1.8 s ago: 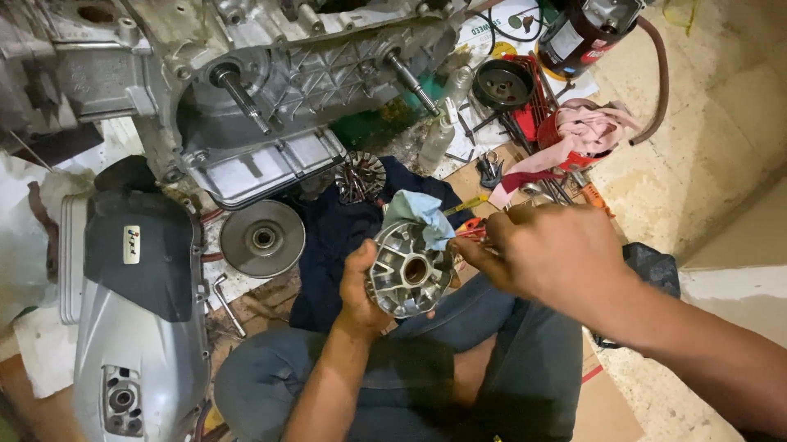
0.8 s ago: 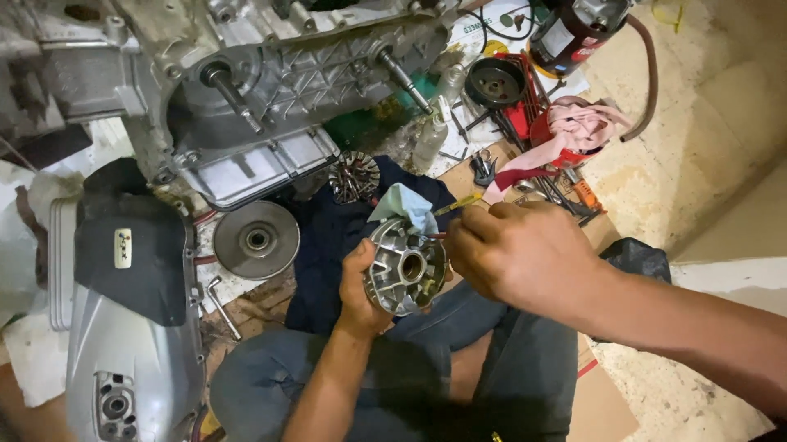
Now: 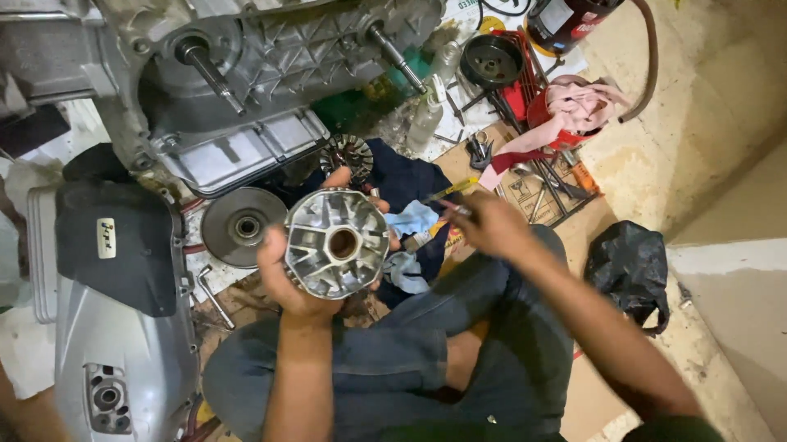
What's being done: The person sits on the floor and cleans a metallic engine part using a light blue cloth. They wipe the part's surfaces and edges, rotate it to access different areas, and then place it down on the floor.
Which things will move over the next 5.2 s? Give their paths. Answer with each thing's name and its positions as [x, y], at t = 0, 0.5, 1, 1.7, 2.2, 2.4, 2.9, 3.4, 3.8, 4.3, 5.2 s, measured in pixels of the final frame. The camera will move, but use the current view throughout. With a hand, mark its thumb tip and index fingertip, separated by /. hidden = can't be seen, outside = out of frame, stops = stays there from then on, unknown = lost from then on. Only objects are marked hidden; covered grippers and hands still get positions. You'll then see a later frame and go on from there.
round metal variator pulley: [337, 243] [355, 236] [373, 253] [376, 253] [382, 260] [383, 267] [382, 266] [397, 275] [394, 257] [380, 261] [372, 251]
light blue cloth: [412, 220] [440, 209] [389, 209] [407, 219] [408, 226] [411, 230] [411, 238] [415, 238] [414, 227] [406, 233] [416, 234]
thin red screwdriver: [454, 207] [481, 210] [407, 234] [439, 212] [416, 225] [419, 228] [416, 209] [437, 233] hidden hidden hidden
left hand: [279, 231]/[352, 174] [304, 218]/[367, 174] [329, 228]/[379, 183] [326, 226]/[397, 187] [356, 243]/[396, 193] [353, 254]/[394, 191] [365, 252]/[395, 199] [362, 249]/[406, 201] [355, 235]/[399, 193] [355, 241]/[385, 196] [334, 229]/[374, 189]
right hand: [445, 217]/[451, 213] [450, 223]/[462, 215] [407, 230]/[398, 217] [484, 227]/[447, 204] [435, 240]/[427, 225] [441, 244]/[417, 228] [433, 232]/[442, 222] [427, 243]/[467, 227] [427, 219]/[452, 219] [413, 250]/[428, 227] [432, 227]/[409, 213]

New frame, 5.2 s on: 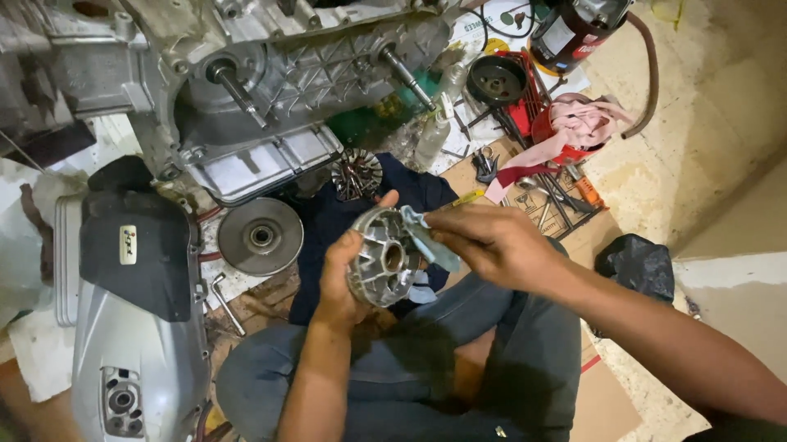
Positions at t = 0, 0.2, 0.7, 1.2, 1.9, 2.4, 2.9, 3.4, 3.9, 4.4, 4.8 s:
round metal variator pulley: [384, 257] [374, 254] [385, 267] [381, 258] [372, 249] [366, 247] [365, 243] [371, 255] [376, 251] [351, 240] [351, 242]
light blue cloth: [428, 239] [435, 241] [434, 227] [423, 248] [405, 250] [399, 240] [396, 244] [407, 259] [414, 255] [408, 263] [387, 253]
left hand: [348, 234]/[386, 197] [325, 232]/[380, 190] [350, 235]/[398, 205] [336, 240]/[387, 195] [324, 244]/[366, 190] [329, 256]/[360, 193] [321, 237]/[359, 193] [364, 245]/[376, 201] [348, 246]/[376, 200] [288, 232]/[353, 183] [303, 243]/[352, 190]
right hand: [442, 233]/[420, 220] [456, 237]/[431, 227] [435, 258]/[422, 261] [432, 239]/[421, 235] [421, 257]/[422, 250] [412, 250]/[421, 253] [421, 247]/[410, 246] [428, 240]/[423, 237] [438, 243]/[433, 246] [426, 271]/[429, 265] [394, 263]/[396, 250]

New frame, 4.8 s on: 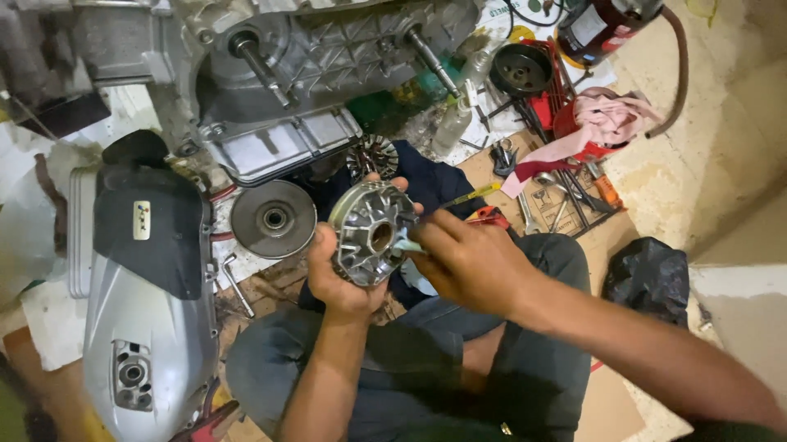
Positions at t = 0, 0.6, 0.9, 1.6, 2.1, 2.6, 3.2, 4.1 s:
round metal variator pulley: [373, 233] [374, 230] [370, 231] [371, 230] [368, 228] [380, 225] [391, 231] [371, 236]
light blue cloth: [408, 246] [414, 264] [410, 261] [407, 274] [403, 262] [409, 268] [403, 298] [400, 287]
left hand: [325, 231]/[376, 179] [325, 221]/[373, 177] [325, 227]/[370, 178] [318, 228]/[370, 177] [318, 232]/[364, 178] [361, 226]/[366, 181] [351, 222]/[388, 177] [309, 234]/[368, 168]
right hand: [415, 257]/[418, 243] [429, 269]/[433, 259] [415, 261]/[413, 251] [455, 281]/[433, 263] [426, 276]/[416, 258] [415, 256]/[414, 240] [402, 285]/[432, 275] [421, 286]/[427, 275]

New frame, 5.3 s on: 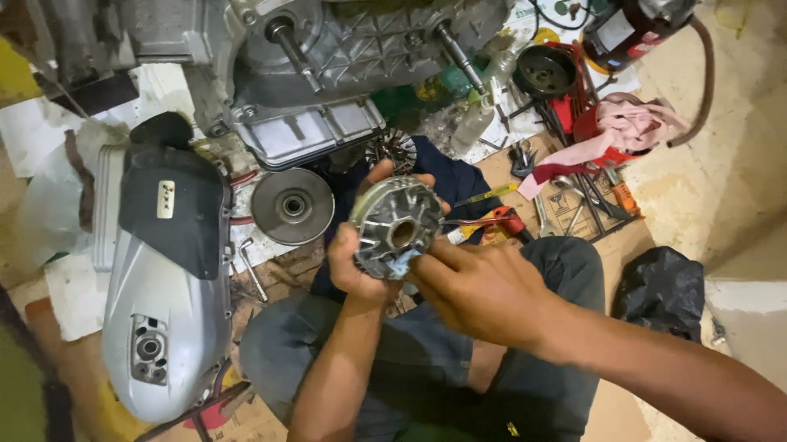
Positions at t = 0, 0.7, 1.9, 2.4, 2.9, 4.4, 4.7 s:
round metal variator pulley: [397, 227] [384, 221] [416, 225] [413, 222] [414, 222] [472, 224] [424, 212]
light blue cloth: [403, 263] [431, 272] [415, 258] [429, 270] [480, 227] [527, 175] [476, 167]
left hand: [346, 230]/[387, 162] [319, 214]/[385, 156] [389, 227]/[404, 167] [399, 234]/[392, 166] [368, 211]/[407, 165] [396, 201]/[413, 179] [362, 199]/[404, 169]
right hand: [419, 279]/[421, 274] [449, 268]/[447, 266] [436, 273]/[438, 271] [455, 280]/[451, 284] [511, 238]/[509, 225] [516, 183]/[494, 192] [478, 174]/[466, 174]

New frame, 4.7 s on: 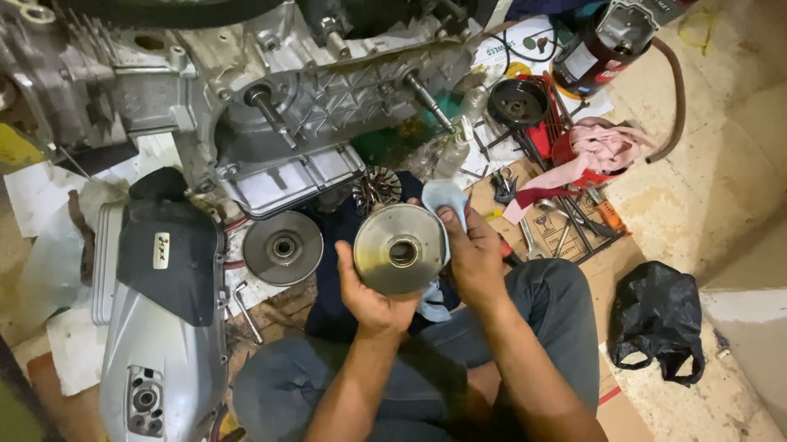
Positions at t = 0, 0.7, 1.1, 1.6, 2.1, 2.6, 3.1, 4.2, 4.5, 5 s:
round metal variator pulley: [400, 249] [388, 244] [382, 270] [364, 236] [383, 245] [371, 236] [358, 225] [412, 266] [416, 278] [426, 257]
light blue cloth: [445, 203] [423, 219] [377, 228] [432, 273] [410, 225] [363, 243] [348, 265] [406, 331] [429, 308] [436, 273]
left hand: [339, 241]/[379, 208] [341, 241]/[366, 197] [342, 231]/[374, 201] [307, 231]/[345, 195] [330, 233]/[364, 200] [338, 259]/[353, 209] [327, 266]/[328, 215] [388, 315]/[414, 240] [376, 283]/[396, 212] [456, 325]/[409, 247]
right hand: [448, 210]/[437, 209] [423, 242]/[425, 231] [383, 278]/[376, 250] [437, 287]/[444, 276] [410, 241]/[410, 221] [343, 329]/[344, 235] [347, 379]/[329, 281] [434, 351]/[400, 296] [442, 312]/[453, 316] [446, 271]/[438, 232]

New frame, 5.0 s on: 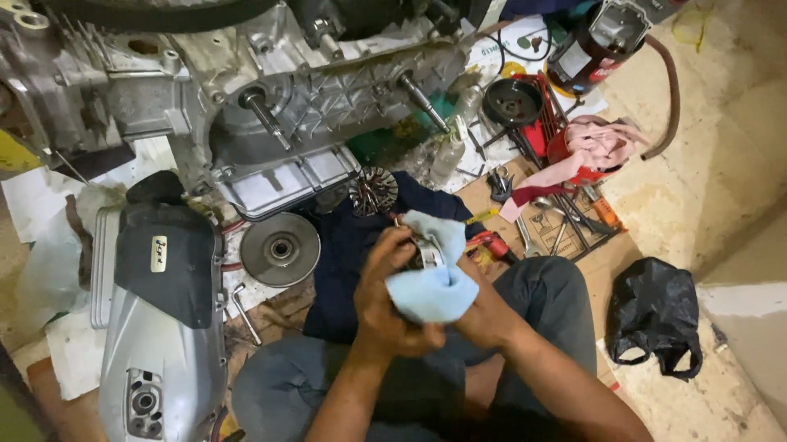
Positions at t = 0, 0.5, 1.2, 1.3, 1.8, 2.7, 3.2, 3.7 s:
round metal variator pulley: [422, 258] [445, 278] [541, 74] [530, 75] [530, 70] [557, 115] [553, 126] [588, 102]
light blue cloth: [432, 274] [460, 240] [531, 80] [519, 84] [569, 55] [569, 92] [560, 109] [582, 139]
left hand: [451, 326]/[405, 248] [472, 301]/[441, 246] [440, 265]/[434, 235] [441, 265]/[434, 236] [438, 268]/[432, 248] [437, 279]/[431, 260] [437, 285]/[431, 261] [407, 225]/[436, 202]
right hand: [441, 272]/[433, 233] [448, 239]/[420, 237] [513, 88]/[531, 75] [502, 94]/[527, 77] [551, 40]/[532, 53] [581, 99]/[581, 101] [574, 119]/[576, 121] [597, 154]/[590, 97]

